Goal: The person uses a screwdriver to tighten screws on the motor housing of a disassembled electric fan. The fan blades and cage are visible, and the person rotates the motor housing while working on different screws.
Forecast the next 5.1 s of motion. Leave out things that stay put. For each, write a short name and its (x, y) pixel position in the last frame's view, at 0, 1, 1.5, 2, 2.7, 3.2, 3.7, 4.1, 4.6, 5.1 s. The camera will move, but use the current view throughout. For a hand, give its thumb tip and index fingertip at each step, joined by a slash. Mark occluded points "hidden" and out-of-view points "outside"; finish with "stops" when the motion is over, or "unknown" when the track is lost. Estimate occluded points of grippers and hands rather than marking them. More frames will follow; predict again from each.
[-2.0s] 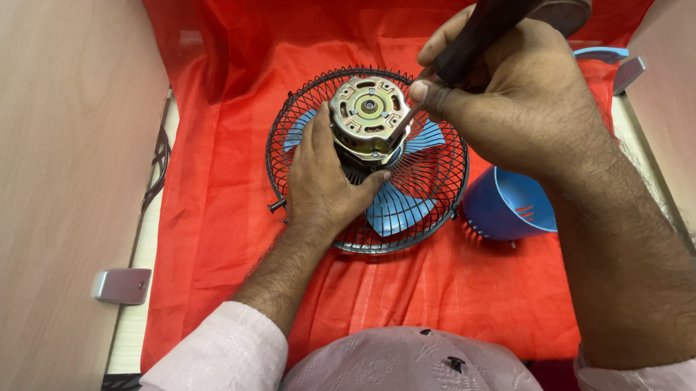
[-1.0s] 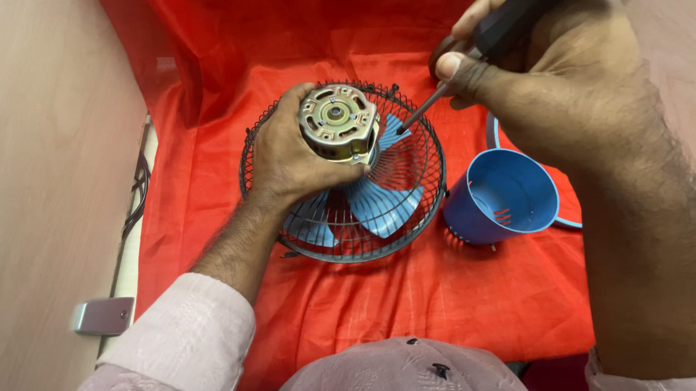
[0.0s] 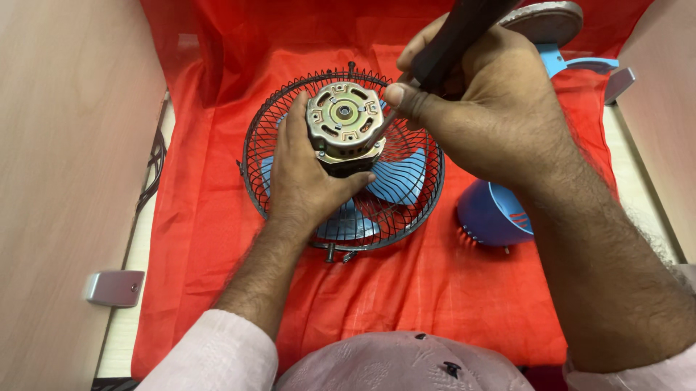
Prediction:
black-handled screwdriver: (437, 63) (350, 53) (353, 55) (349, 59) (343, 55) (351, 51) (347, 57) (340, 56) (334, 56) (328, 58)
left hand: (371, 179)/(298, 93) (329, 165)/(306, 145) (327, 165)/(307, 148) (321, 166)/(308, 146) (326, 169)/(305, 145) (321, 169)/(304, 147) stops
right hand: (392, 98)/(413, 73) (320, 109)/(331, 87) (337, 119)/(334, 87) (318, 115)/(327, 89) (314, 113)/(327, 90) (316, 104)/(331, 87) (319, 115)/(330, 98) (317, 117)/(319, 79) (304, 116)/(333, 97) (300, 115)/(312, 82)

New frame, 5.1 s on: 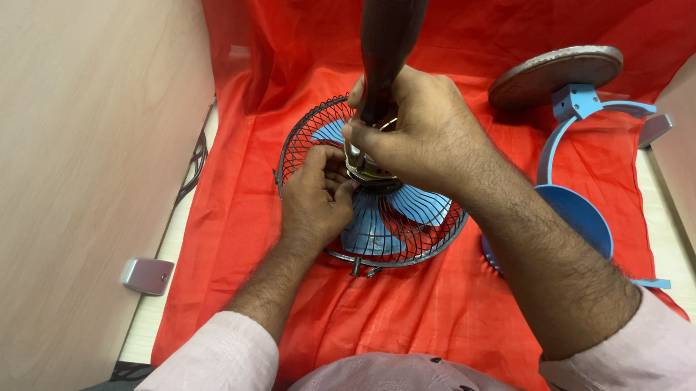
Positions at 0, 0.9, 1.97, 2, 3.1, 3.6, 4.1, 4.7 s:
black-handled screwdriver: (380, 80) (378, 79) (386, 75) (386, 75) (387, 74) (361, 70) (325, 89) (300, 103)
fan motor with wire cage and blue blades: (373, 177) (374, 176) (376, 174) (376, 174) (373, 177) (375, 181) (375, 196) (388, 184)
left hand: (352, 181)/(341, 158) (353, 180)/(341, 159) (353, 181)/(341, 159) (353, 181)/(341, 159) (352, 182)/(343, 159) (353, 184)/(343, 160) (354, 152)/(343, 31) (286, 113)/(276, 73)
right hand: (346, 130)/(361, 101) (349, 126)/(375, 104) (359, 122)/(366, 76) (360, 121)/(366, 76) (355, 139)/(370, 104) (352, 137)/(363, 119) (339, 177)/(334, 156) (328, 159)/(351, 156)

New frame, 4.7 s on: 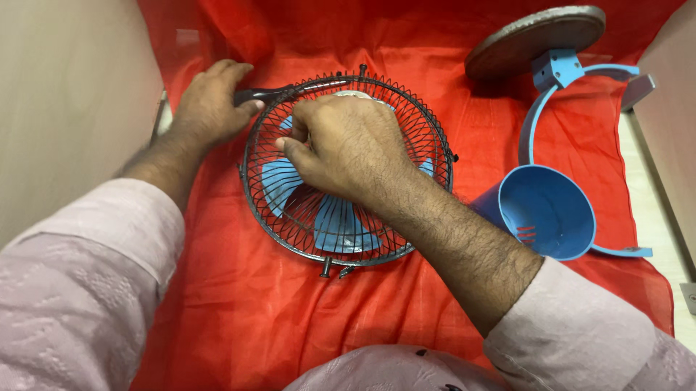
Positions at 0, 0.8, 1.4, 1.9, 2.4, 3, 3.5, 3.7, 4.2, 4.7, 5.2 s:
black-handled screwdriver: (272, 95) (132, 23) (293, 58) (324, 69) (314, 70) (313, 65) (312, 57) (303, 57) (291, 53) (287, 59) (293, 54)
fan motor with wire cage and blue blades: (348, 169) (342, 157) (306, 171) (334, 162) (335, 159) (335, 161) (335, 162) (336, 162) (336, 161) (341, 161) (341, 159)
left hand: (258, 106)/(245, 66) (179, 41)/(159, 59) (240, 47)/(233, 52) (324, 172)/(304, 144) (326, 163)/(309, 148) (323, 168)/(309, 149) (322, 165)/(309, 151) (323, 163)/(310, 149) (325, 163)/(310, 145) (332, 166)/(311, 149) (332, 163)/(312, 149)
right hand: (285, 147)/(309, 143) (286, 120)/(302, 88) (261, 77)/(282, 65) (296, 87)/(312, 61) (296, 99)/(316, 70) (289, 111)/(310, 75) (300, 109)/(294, 54) (290, 111)/(302, 81) (309, 110)/(298, 76) (283, 113)/(298, 98) (296, 109)/(294, 93)

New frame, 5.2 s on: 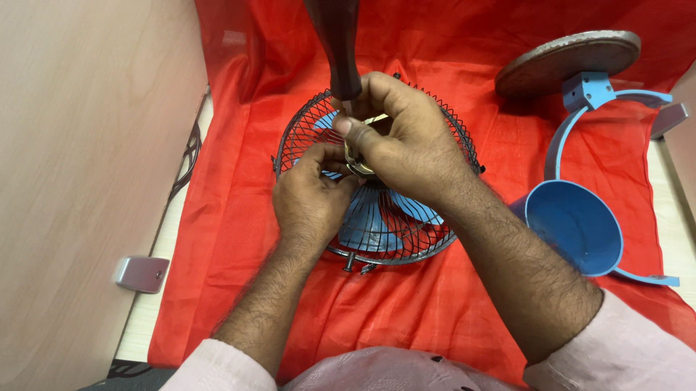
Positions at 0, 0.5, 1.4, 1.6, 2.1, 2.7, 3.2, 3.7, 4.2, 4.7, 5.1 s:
black-handled screwdriver: (343, 67) (356, 64) (360, 67) (366, 71) (357, 68) (364, 67) (373, 71) (370, 69) (359, 67) (368, 69) (367, 68)
right hand: (340, 123)/(338, 106) (355, 116)/(353, 91) (357, 120)/(357, 89) (341, 121)/(358, 109) (353, 122)/(355, 88) (356, 117)/(360, 81) (345, 126)/(357, 106) (340, 121)/(357, 106) (359, 117)/(359, 68) (345, 117)/(357, 97) (341, 121)/(360, 91)

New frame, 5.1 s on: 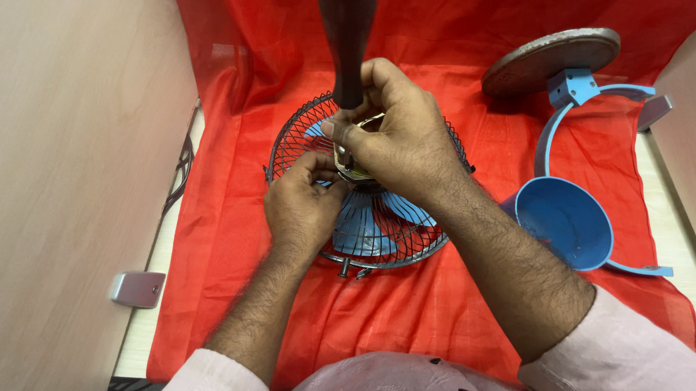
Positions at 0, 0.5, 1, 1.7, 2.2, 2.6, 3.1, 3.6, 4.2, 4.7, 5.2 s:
black-handled screwdriver: (348, 73) (348, 71) (358, 74) (341, 71) (347, 72) (348, 75) (346, 75) (347, 73) (356, 84) (354, 84) (343, 83)
right hand: (326, 125)/(343, 95) (341, 124)/(338, 95) (318, 129)/(343, 110) (330, 126)/(344, 113) (333, 128)/(334, 108) (337, 132)/(346, 120) (331, 132)/(336, 105) (345, 126)/(341, 91) (336, 129)/(343, 99) (332, 130)/(346, 117) (333, 131)/(341, 110)

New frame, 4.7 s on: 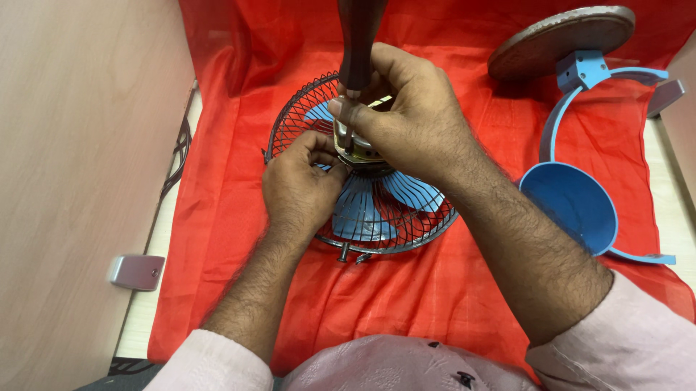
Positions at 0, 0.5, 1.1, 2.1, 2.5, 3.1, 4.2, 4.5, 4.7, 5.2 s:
black-handled screwdriver: (357, 58) (346, 56) (348, 59) (467, 64) (475, 96) (579, 146) (540, 113) (532, 112) (533, 111) (520, 98)
fan motor with wire cage and blue blades: (364, 162) (364, 162) (364, 164) (362, 156) (362, 156) (362, 156) (355, 142) (343, 136) (343, 140) (346, 153)
left hand: (347, 166)/(336, 153) (347, 168)/(335, 153) (344, 168)/(334, 154) (341, 123)/(337, 121) (424, 148)/(414, 133) (355, 169)/(358, 174) (344, 145)/(366, 71) (344, 139)/(341, 66) (357, 128)/(320, 66) (377, 159)/(323, 81)
right hand: (334, 107)/(349, 93) (335, 108)/(343, 86) (350, 105)/(338, 71) (417, 74)/(434, 65) (423, 130)/(446, 128) (529, 175)/(547, 167) (490, 131)/(507, 134) (485, 130)/(502, 140) (484, 128)/(502, 135) (476, 112)/(489, 128)

